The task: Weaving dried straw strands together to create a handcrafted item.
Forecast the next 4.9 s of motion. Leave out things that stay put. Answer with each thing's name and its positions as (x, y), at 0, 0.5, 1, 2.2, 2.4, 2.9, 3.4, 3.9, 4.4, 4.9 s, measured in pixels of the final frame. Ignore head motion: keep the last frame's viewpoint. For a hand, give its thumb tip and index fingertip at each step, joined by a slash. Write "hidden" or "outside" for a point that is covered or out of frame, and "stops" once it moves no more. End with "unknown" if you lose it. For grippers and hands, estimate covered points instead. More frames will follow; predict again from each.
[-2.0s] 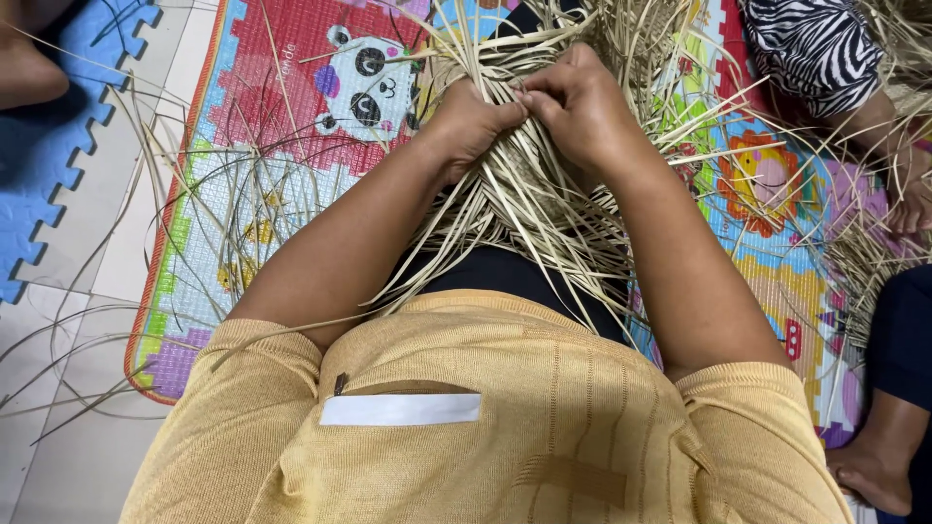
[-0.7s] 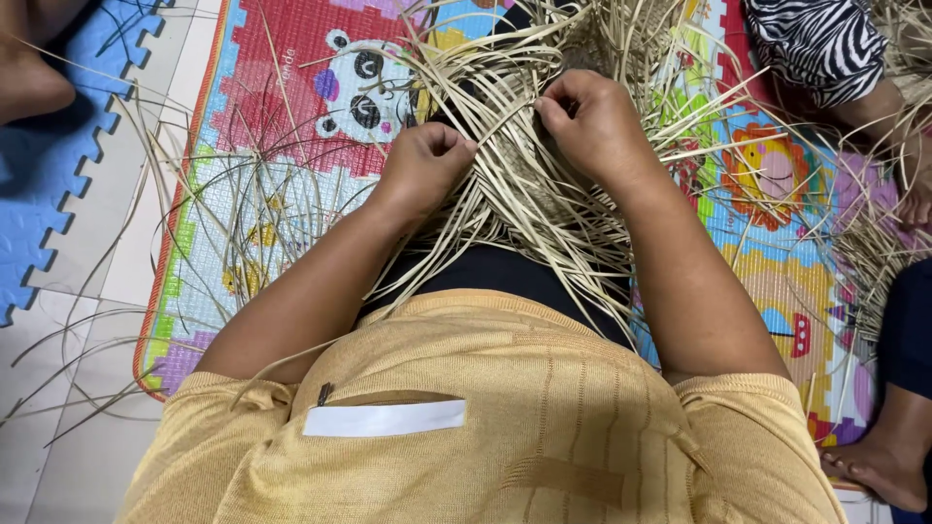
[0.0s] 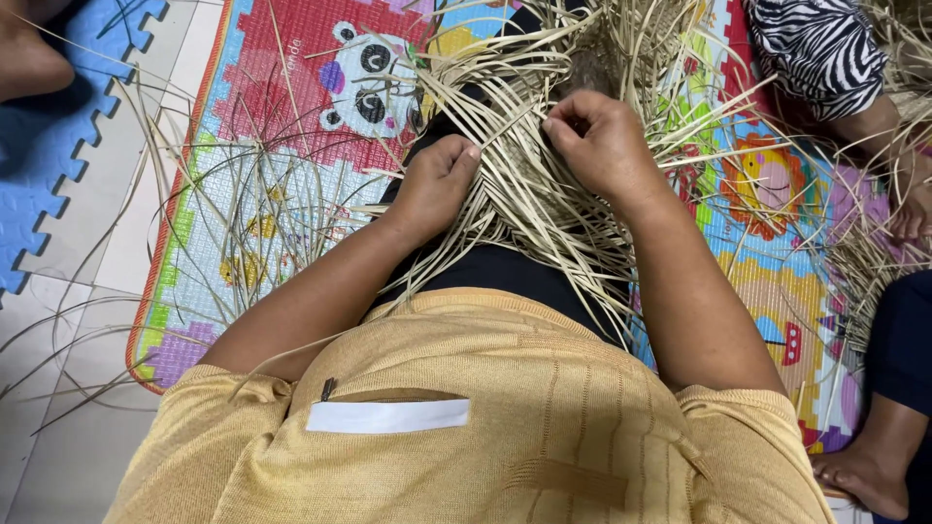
partly woven straw basket: (533, 146) (527, 142) (521, 149) (515, 151) (514, 151) (522, 148) (520, 149) (522, 147) (526, 147) (532, 154)
left hand: (478, 149)/(469, 174) (478, 155)/(487, 164) (479, 158)/(487, 163) (475, 153)/(487, 154) (474, 153)/(489, 154) (475, 165)/(474, 166) (481, 152)/(490, 153) (486, 151)/(485, 160) stops
right hand: (547, 122)/(549, 129) (529, 149)/(522, 133) (517, 166)/(500, 133) (485, 155)/(478, 131) (495, 155)/(479, 124) (477, 157)/(475, 143) (490, 166)/(492, 168) (484, 152)/(484, 146) (489, 146)/(492, 138) (488, 146)/(489, 142)

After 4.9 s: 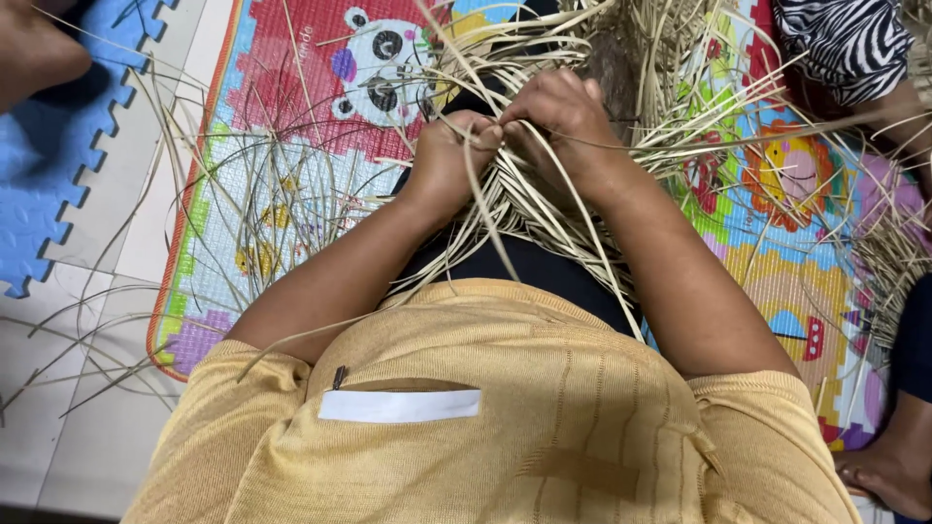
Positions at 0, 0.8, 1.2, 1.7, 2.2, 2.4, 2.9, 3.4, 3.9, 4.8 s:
left hand: (499, 130)/(497, 146) (508, 127)/(504, 137) (506, 123)/(496, 134) (509, 125)/(512, 128) (513, 114)/(510, 123) (511, 111)/(510, 113) (511, 120)/(516, 120) (515, 120)/(511, 113) (514, 128)/(517, 131) (514, 108)/(508, 123)
right hand: (502, 132)/(503, 128) (507, 140)/(510, 124) (510, 129)/(510, 117) (511, 122)/(503, 102) (526, 143)/(521, 147) (525, 144)/(525, 149) (517, 63)/(508, 55) (511, 108)/(507, 100) (494, 85)/(499, 84) (546, 107)/(552, 119)

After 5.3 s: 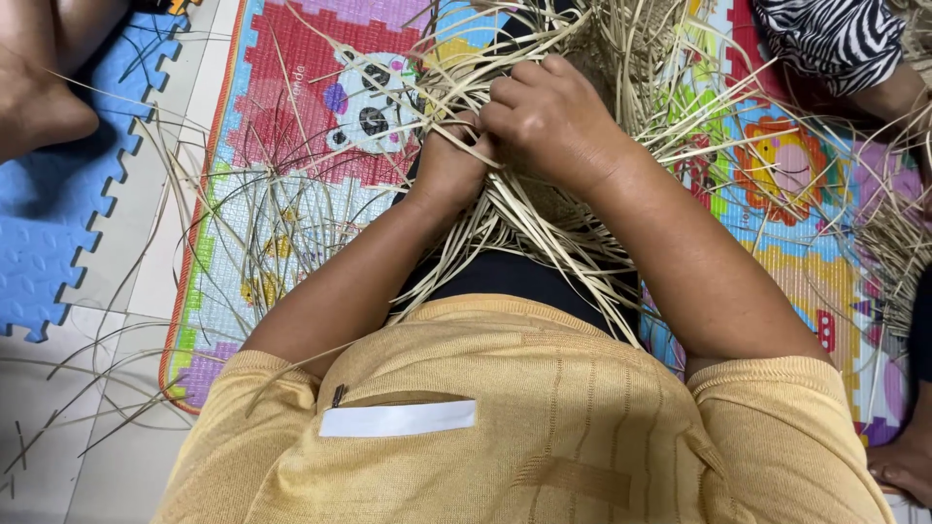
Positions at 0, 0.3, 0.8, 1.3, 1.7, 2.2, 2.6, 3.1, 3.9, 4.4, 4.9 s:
partly woven straw basket: (527, 151) (526, 151) (526, 152) (528, 157) (531, 152) (543, 147) stops
left hand: (502, 130)/(497, 142) (489, 135)/(486, 143) (493, 137)/(489, 138) (504, 134)/(494, 134) (503, 132)/(491, 145) (516, 127)/(512, 110) (513, 125)/(515, 113) (520, 123)/(523, 118) (510, 108)/(511, 105) (520, 127)/(531, 118) (536, 119)/(534, 91)
right hand: (499, 116)/(501, 113) (643, 9)/outside (550, 160)/(554, 133) (532, 132)/(500, 128) (501, 114)/(500, 116) (506, 125)/(505, 121) (527, 88)/(527, 98) (529, 117)/(536, 122) (535, 113)/(547, 111) (535, 70)/(538, 73) (543, 100)/(535, 97)

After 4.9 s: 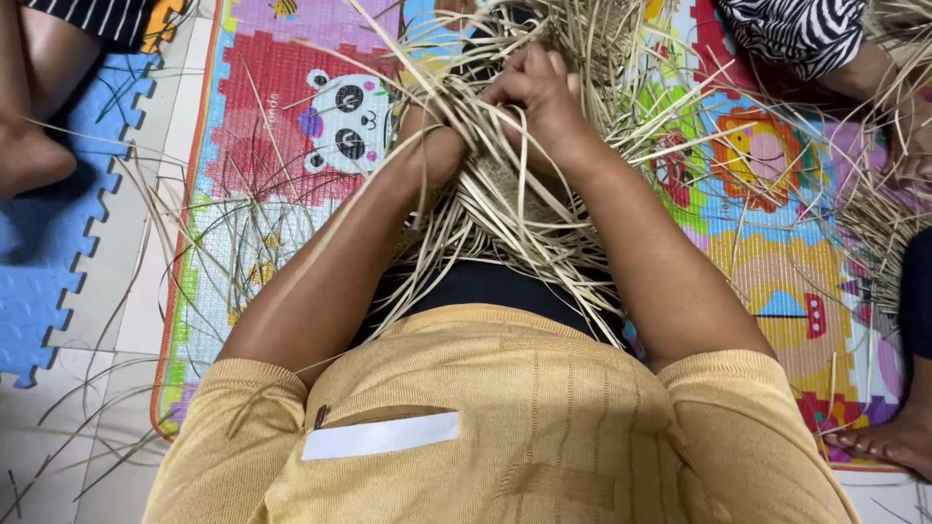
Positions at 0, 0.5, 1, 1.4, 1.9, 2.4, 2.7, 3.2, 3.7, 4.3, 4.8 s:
partly woven straw basket: (513, 154) (520, 152) (521, 155) (519, 155) (520, 157) (524, 160) (527, 161) (530, 156) (527, 160) (536, 160) (525, 158)
left hand: (497, 127)/(494, 100) (506, 142)/(505, 119) (500, 129)/(503, 110) (494, 110)/(482, 114) (492, 112)/(481, 112) (492, 120)/(483, 115) (494, 114)/(487, 107) (493, 116)/(488, 106) (495, 101)/(493, 89) (484, 108)/(493, 121) (477, 129)/(483, 142)
right hand: (501, 108)/(493, 106) (492, 89)/(497, 88) (511, 95)/(514, 85) (492, 117)/(492, 96) (565, 108)/(566, 99) (515, 106)/(515, 105) (495, 95)/(503, 86) (512, 102)/(500, 103) (513, 123)/(517, 125) (478, 159)/(483, 130) (496, 161)/(492, 152)

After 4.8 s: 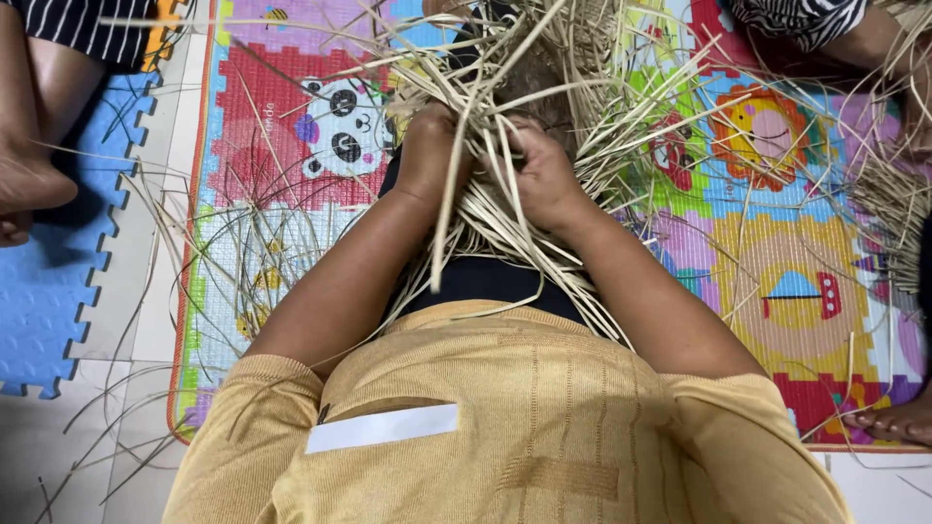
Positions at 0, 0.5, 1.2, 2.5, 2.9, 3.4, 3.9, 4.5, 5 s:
left hand: (462, 125)/(469, 138) (455, 122)/(462, 110) (375, 136)/(379, 148) (478, 104)/(460, 107) (482, 105)/(475, 93) (485, 93)/(435, 72) (477, 106)/(466, 105) (483, 119)/(475, 115) (514, 132)/(501, 139)
right hand: (480, 156)/(475, 147) (490, 188)/(487, 183) (505, 199)/(505, 193) (500, 102)/(493, 96) (483, 97)/(482, 81) unknown

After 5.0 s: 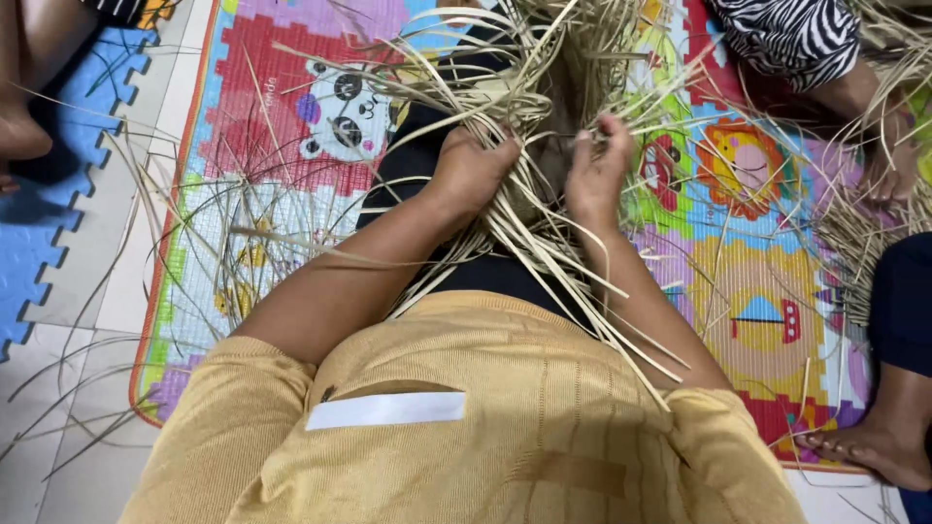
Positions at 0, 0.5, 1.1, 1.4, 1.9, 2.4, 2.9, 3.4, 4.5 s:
partly woven straw basket: (536, 143) (520, 142) (517, 146) (522, 148) (522, 147) (521, 146) (513, 145) (509, 149) (518, 148)
left hand: (531, 134)/(515, 140) (497, 135)/(484, 152) (502, 126)/(489, 135) (502, 125)/(459, 131) (502, 138)/(460, 134) (488, 110)/(477, 114) (492, 134)/(485, 138) (494, 133)/(483, 138) (500, 124)/(494, 110)
right hand: (596, 125)/(600, 110) (506, 140)/(491, 111) (451, 246)/(444, 248) (437, 265)/(439, 264) (437, 270)/(434, 266) (435, 272)/(439, 265) (497, 163)/(498, 145) (491, 199)/(491, 193) (486, 96)/(486, 97)

